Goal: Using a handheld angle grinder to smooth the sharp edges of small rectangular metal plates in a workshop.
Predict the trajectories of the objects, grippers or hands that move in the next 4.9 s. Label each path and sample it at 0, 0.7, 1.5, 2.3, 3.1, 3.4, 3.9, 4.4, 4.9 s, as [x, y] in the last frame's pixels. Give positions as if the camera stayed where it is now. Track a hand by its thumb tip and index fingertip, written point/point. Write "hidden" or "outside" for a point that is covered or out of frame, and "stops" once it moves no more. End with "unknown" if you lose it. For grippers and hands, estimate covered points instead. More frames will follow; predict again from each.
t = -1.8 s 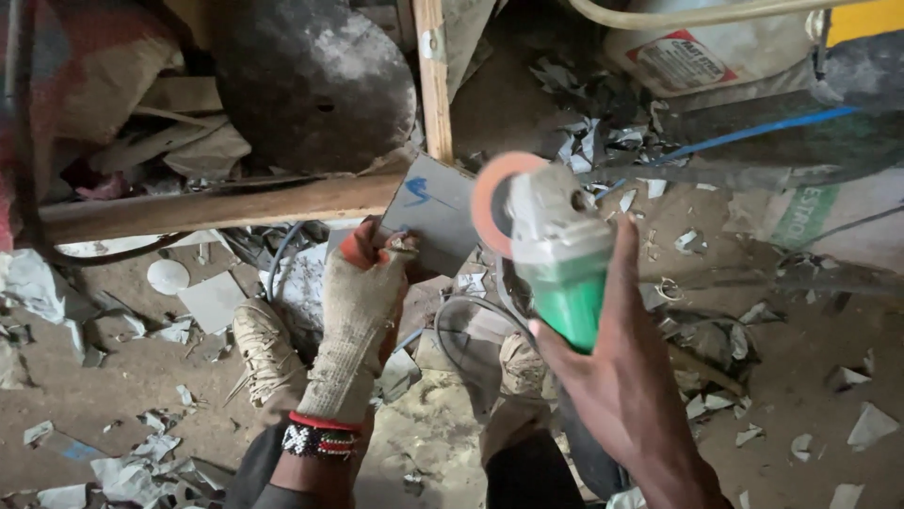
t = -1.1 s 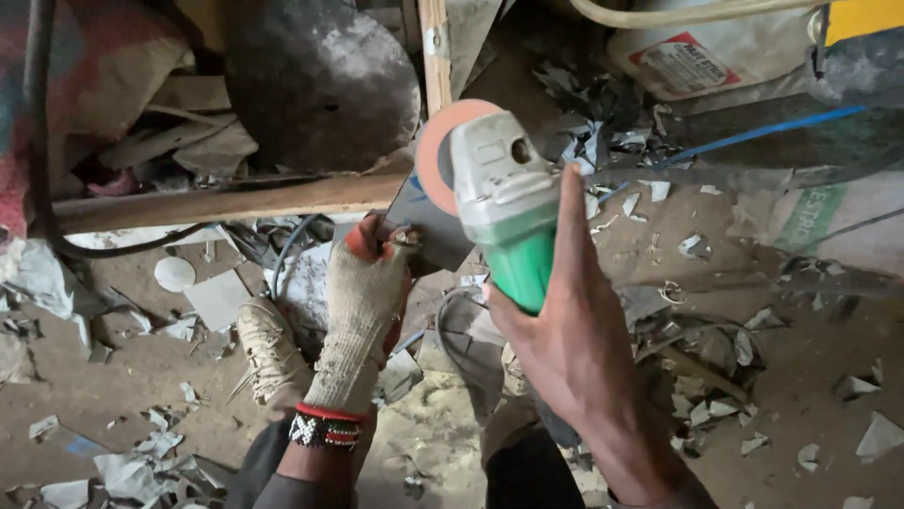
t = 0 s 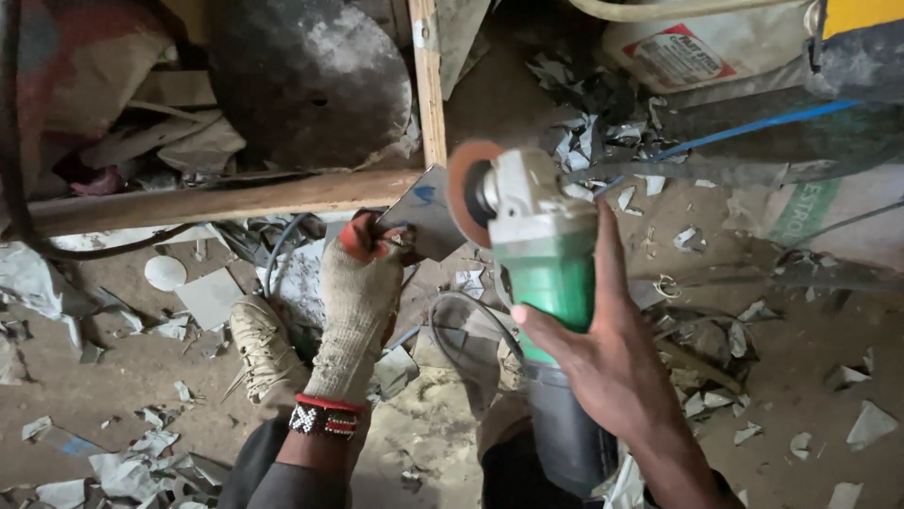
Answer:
green angle grinder: [551, 287] [598, 324] [573, 310] [557, 341] [551, 287] [548, 265] [586, 355] [553, 261] [479, 273]
metal plate with blue scribbles: [429, 215] [418, 190] [423, 213] [419, 213] [419, 210] [420, 208] [426, 211] [430, 215] [426, 235]
left hand: [389, 250]/[389, 228] [412, 241]/[386, 204] [398, 241]/[395, 231] [401, 237]/[380, 250] [398, 230]/[355, 260] [398, 234]/[357, 257] [398, 245]/[398, 230] [390, 243]/[394, 238] [379, 246]/[387, 218]
right hand: [520, 307]/[611, 201] [574, 336]/[651, 260] [543, 333]/[640, 236] [526, 362]/[614, 262] [522, 309]/[610, 194] [518, 293]/[606, 175] [566, 372]/[635, 299] [512, 295]/[619, 170] [448, 307]/[516, 162]

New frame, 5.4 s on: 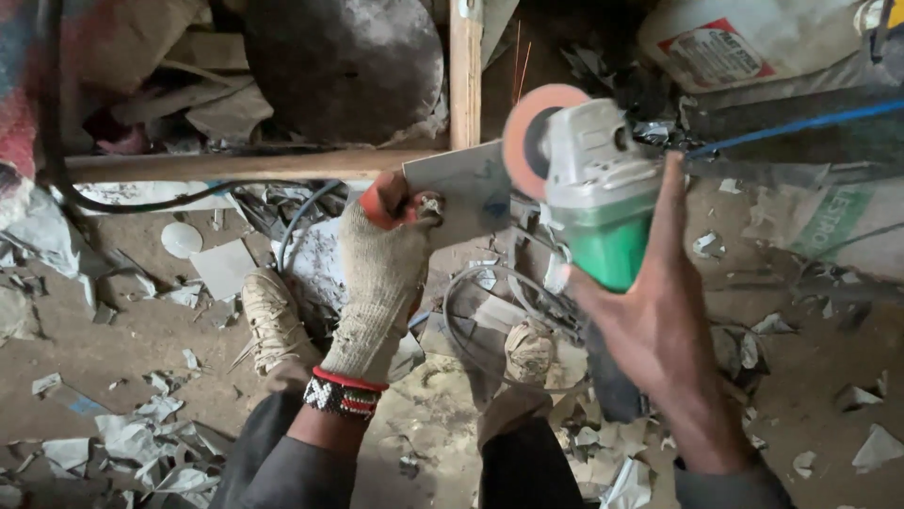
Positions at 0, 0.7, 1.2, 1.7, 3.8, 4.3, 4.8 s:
green angle grinder: [609, 245] [599, 319] [608, 306] [610, 321] [724, 323] [640, 289] [592, 257]
metal plate with blue scribbles: [459, 194] [403, 305] [402, 225] [402, 225] hidden hidden hidden
metal plate with two blue X marks: hidden [446, 337] [446, 337] [439, 329] [487, 181] [460, 165] [453, 158]
left hand: [414, 207]/[417, 196] [395, 319]/[378, 321] [430, 333]/[410, 313] [448, 329]/[419, 301] [469, 245]/[443, 226] [454, 212]/[453, 210] [445, 205]/[412, 235]
right hand: [565, 273]/[683, 151] [575, 330]/[644, 253] [584, 323]/[649, 251] [591, 329]/[637, 265] [687, 346]/[797, 240] [607, 308]/[715, 206] [556, 285]/[661, 171]

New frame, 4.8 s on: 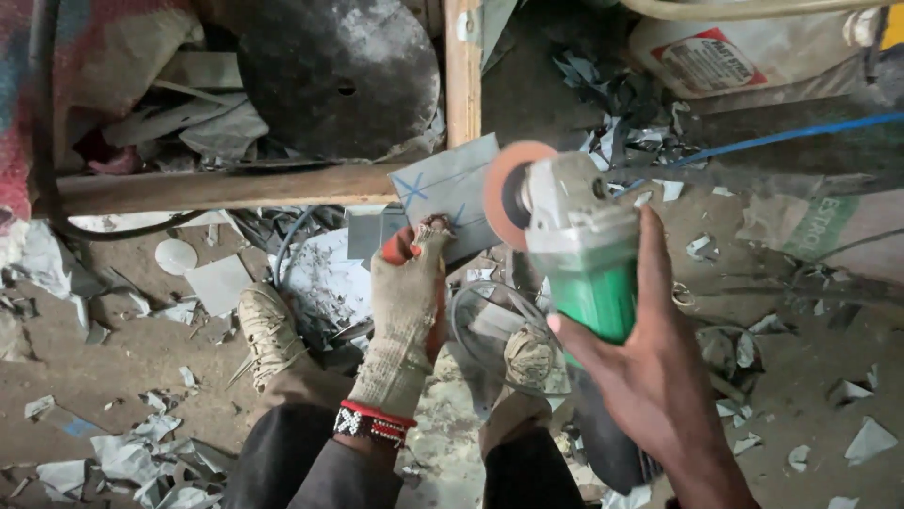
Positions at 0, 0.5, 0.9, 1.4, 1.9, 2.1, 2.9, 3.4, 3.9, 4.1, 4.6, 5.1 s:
green angle grinder: [590, 290] [588, 305] [609, 373] [584, 267] [594, 361] [621, 384] [617, 348] [636, 354] [625, 335] [584, 298] [603, 342] [647, 337]
left hand: [444, 236]/[413, 268] [443, 239]/[446, 226] [442, 240]/[446, 226] [438, 230]/[439, 237] [434, 261]/[445, 219] [440, 253]/[446, 209] [420, 217]/[417, 220] [457, 237]/[454, 247] [435, 240]/[419, 263] [426, 242]/[401, 259] [422, 237]/[416, 244] [438, 233]/[436, 224]
right hand: [557, 319]/[654, 205] [547, 327]/[640, 217] [582, 393]/[654, 305] [542, 299]/[645, 175] [563, 378]/[639, 271] [586, 398]/[665, 304] [592, 359]/[665, 264] [616, 370]/[687, 286] [597, 351]/[687, 248] [552, 322]/[648, 214] [567, 361]/[666, 258] [615, 352]/[710, 261]

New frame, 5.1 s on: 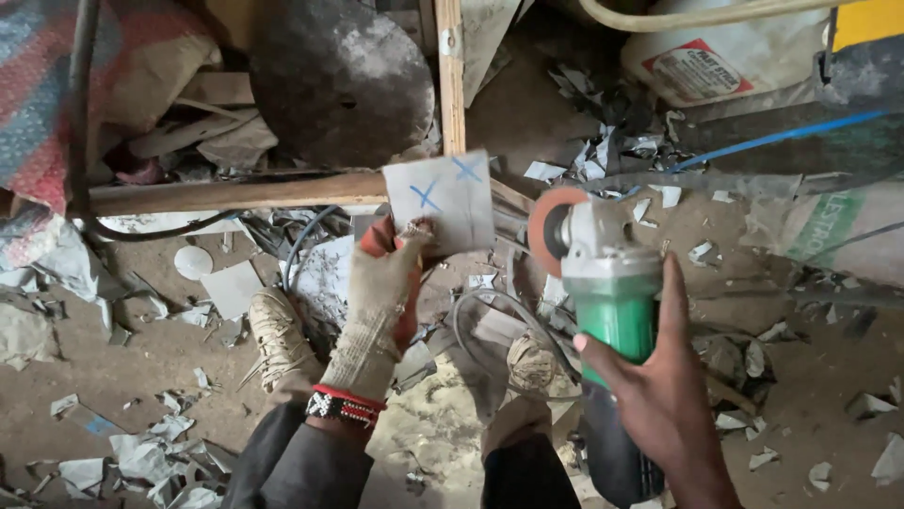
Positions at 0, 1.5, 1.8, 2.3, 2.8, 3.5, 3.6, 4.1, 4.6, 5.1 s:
green angle grinder: [616, 322] [609, 279] [579, 263] [538, 246] [620, 304] [605, 300] [610, 296] [619, 288] [520, 236] [614, 257]
metal plate with two blue X marks: [439, 204] [447, 205] [448, 207] [436, 211] [448, 210] [413, 201] [414, 196] [449, 204] [441, 207] [456, 194]
left hand: [425, 229]/[423, 221] [395, 248]/[418, 220] [405, 235]/[411, 216] [400, 252]/[405, 220] [424, 226]/[422, 215] [434, 257]/[409, 227] [433, 252]/[416, 231] [415, 229]/[426, 210] [418, 236]/[424, 219] [413, 246]/[434, 203]
right hand: [584, 335]/[676, 251] [576, 299]/[672, 199] [546, 290]/[650, 178] [502, 286]/[598, 149] [597, 318]/[669, 240] [584, 315]/[654, 238] [587, 312]/[658, 235] [586, 305]/[683, 209] [483, 270]/[580, 138] [582, 280]/[675, 187]

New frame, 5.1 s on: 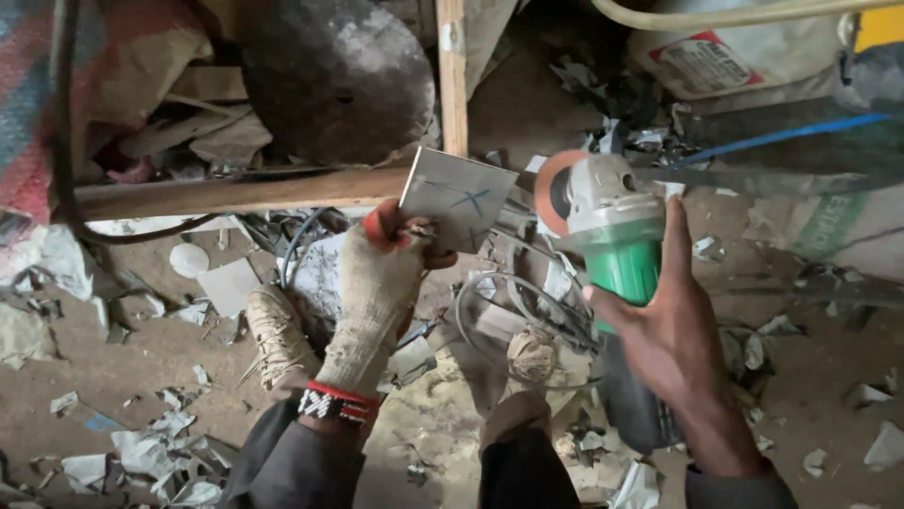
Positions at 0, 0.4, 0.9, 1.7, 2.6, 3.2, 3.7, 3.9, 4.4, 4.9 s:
green angle grinder: [623, 269] [580, 270] [527, 278] [552, 255] [627, 336] [579, 349] [528, 349] [501, 350] [433, 351] [424, 345]
metal plate with two blue X marks: [458, 199] [452, 201] [443, 226] [446, 213] [449, 265] [425, 327] [384, 268] stops
plain pale metal plate: [230, 287] [230, 287] [230, 287] [230, 287] [230, 287] [230, 287] [230, 287] [230, 287] [232, 293] [254, 290]
left hand: [413, 256]/[435, 212] [422, 232]/[438, 212] [416, 237]/[417, 220] [427, 242]/[419, 224] [423, 295]/[431, 287] [410, 361]/[404, 359] [334, 300]/[339, 299] [251, 306]/[245, 291] [218, 299]/[178, 291] [219, 296]/[222, 301]
right hand: [589, 294]/[687, 196] [537, 299]/[648, 181] [487, 303]/[580, 172] [512, 291]/[625, 151] [604, 353]/[678, 273] [553, 368]/[620, 274] [506, 367]/[555, 275] [479, 365]/[522, 275] [421, 371]/[443, 284] [413, 366]/[427, 281]

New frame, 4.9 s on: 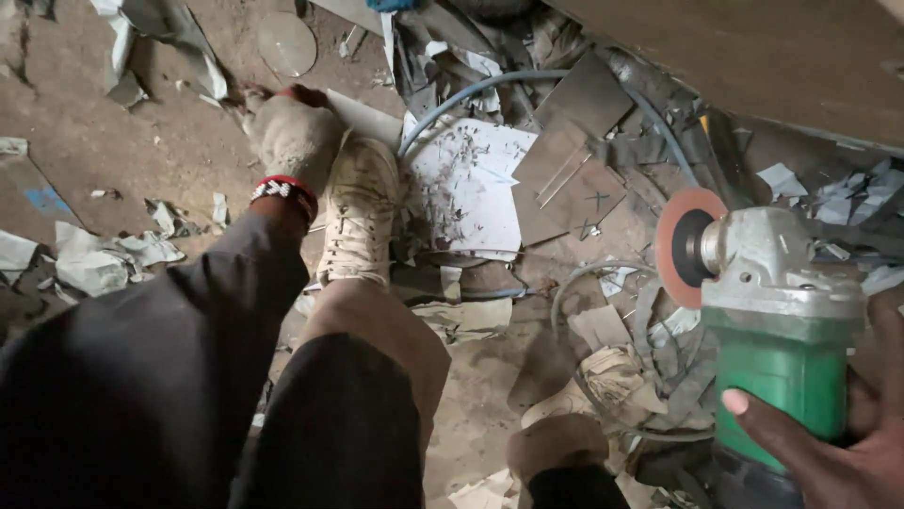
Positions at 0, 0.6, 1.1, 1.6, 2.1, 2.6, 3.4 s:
green angle grinder: [780, 375] [786, 371] [800, 377] [792, 376] [795, 370] [783, 365] [784, 356]
plain pale metal plate: [353, 124] [362, 126] [352, 136] [345, 126] [347, 127] [338, 125] [330, 125]
left hand: [323, 104]/[317, 114] [383, 144]/[362, 65] [363, 133]/[332, 78] [345, 122]/[323, 76] [352, 130]/[352, 91] [354, 130]/[352, 86] [348, 131]/[348, 78]
right hand: [730, 394]/[850, 275] [735, 387]/[839, 280] [750, 383]/[862, 272] [745, 380]/[861, 266] [742, 378]/[854, 264] [729, 365]/[844, 248] [736, 370]/[850, 252]

